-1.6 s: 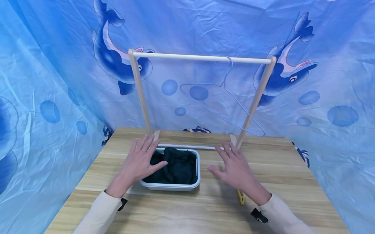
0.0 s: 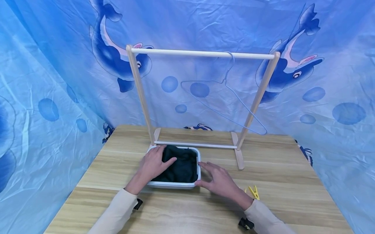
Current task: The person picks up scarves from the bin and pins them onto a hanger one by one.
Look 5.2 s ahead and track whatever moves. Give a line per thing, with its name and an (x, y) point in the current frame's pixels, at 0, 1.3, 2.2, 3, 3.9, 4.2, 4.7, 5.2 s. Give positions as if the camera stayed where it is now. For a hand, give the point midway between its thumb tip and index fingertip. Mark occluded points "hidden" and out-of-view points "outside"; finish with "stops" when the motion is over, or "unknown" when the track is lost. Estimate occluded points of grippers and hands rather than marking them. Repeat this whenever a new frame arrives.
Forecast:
dark green scarf: (178, 166) (178, 165) (177, 164) (174, 163) (170, 156) (170, 154) (168, 148) (161, 137)
left hand: (166, 153) (166, 158) (168, 152) (169, 148) (164, 134) (164, 130) (159, 117) (148, 97)

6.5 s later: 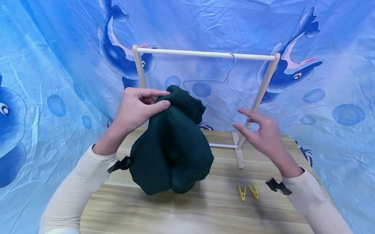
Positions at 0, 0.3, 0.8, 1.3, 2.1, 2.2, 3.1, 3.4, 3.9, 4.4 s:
dark green scarf: (172, 142) (175, 145) (176, 147) (179, 150) (179, 146) (179, 146) (175, 142) (176, 143) (174, 147) (170, 155)
light blue wire hanger: (226, 90) (226, 90) (226, 90) (226, 90) (231, 81) (231, 81) (211, 99) (207, 105) (193, 111) (189, 113)
left hand: (163, 97) (167, 100) (169, 103) (172, 107) (173, 103) (173, 102) (171, 96) (171, 95) (169, 100) (169, 111)
right hand: (234, 118) (242, 105) (243, 104) (245, 106) (255, 96) (255, 97) (238, 113) (231, 120) (221, 125) (217, 127)

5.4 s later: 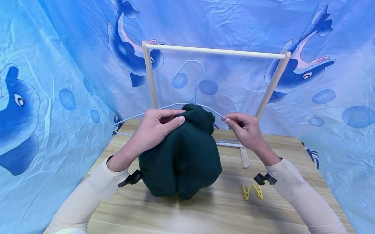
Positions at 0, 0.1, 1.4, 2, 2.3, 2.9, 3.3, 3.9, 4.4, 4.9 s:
dark green scarf: (181, 154) (181, 155) (181, 153) (182, 156) (182, 158) (182, 162) (183, 163) (184, 160) (180, 157) (178, 157)
light blue wire hanger: (194, 106) (194, 107) (187, 119) (188, 114) stops
left hand: (181, 117) (181, 118) (177, 105) (179, 115) (180, 114) (170, 134) (163, 151) (163, 140) (158, 130) (156, 130)
right hand: (223, 120) (223, 120) (220, 132) (219, 128) stops

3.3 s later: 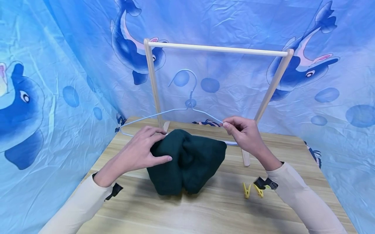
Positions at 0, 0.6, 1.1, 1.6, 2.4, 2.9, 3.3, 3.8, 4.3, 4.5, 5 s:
dark green scarf: (184, 160) (185, 157) (181, 154) (179, 154) (179, 160) (179, 162) (183, 157) (186, 159) (186, 162) stops
light blue wire hanger: (190, 113) (192, 113) (193, 112) (191, 112) (190, 110) (187, 111) (184, 111) (183, 110) (183, 110) (184, 109) (184, 107)
left hand: (164, 148) (165, 138) (160, 127) (158, 127) (191, 144) (192, 139) (197, 129) (201, 135) (209, 145) (210, 144) (207, 146)

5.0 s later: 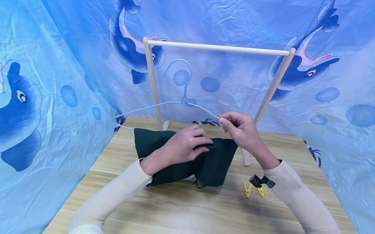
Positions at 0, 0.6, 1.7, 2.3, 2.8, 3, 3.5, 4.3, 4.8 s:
dark green scarf: (187, 164) (187, 155) (189, 154) (189, 153) (188, 151) (185, 148) (186, 151) stops
light blue wire hanger: (184, 107) (187, 105) (190, 104) (191, 104) (193, 103) (192, 104) (194, 102) (193, 104) (194, 106)
left hand: (207, 147) (169, 134) (145, 140) (145, 139) (143, 125) (141, 119) (140, 129) (141, 131) (142, 127)
right hand: (217, 121) (219, 119) (222, 117) (222, 118) (223, 119) (222, 120) (224, 118) (224, 119) (224, 121)

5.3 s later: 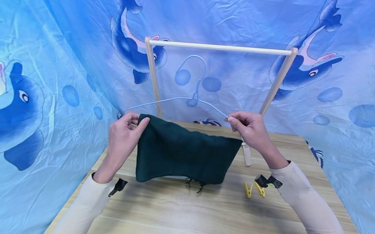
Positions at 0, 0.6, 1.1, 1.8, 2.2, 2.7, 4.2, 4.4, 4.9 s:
dark green scarf: (186, 151) (187, 154) (187, 159) (187, 157) (188, 158) (188, 160) (190, 150) (192, 149) (194, 150)
light blue wire hanger: (195, 104) (191, 105) (190, 105) (186, 106) (186, 105) (184, 103) (192, 100) stops
left hand: (140, 119) (154, 127) (209, 144) (210, 131) (218, 135) (222, 141) (184, 135) (176, 132) (169, 130)
right hand: (226, 120) (224, 119) (223, 118) (220, 119) (220, 117) (218, 117) (225, 114) (227, 112) (229, 110)

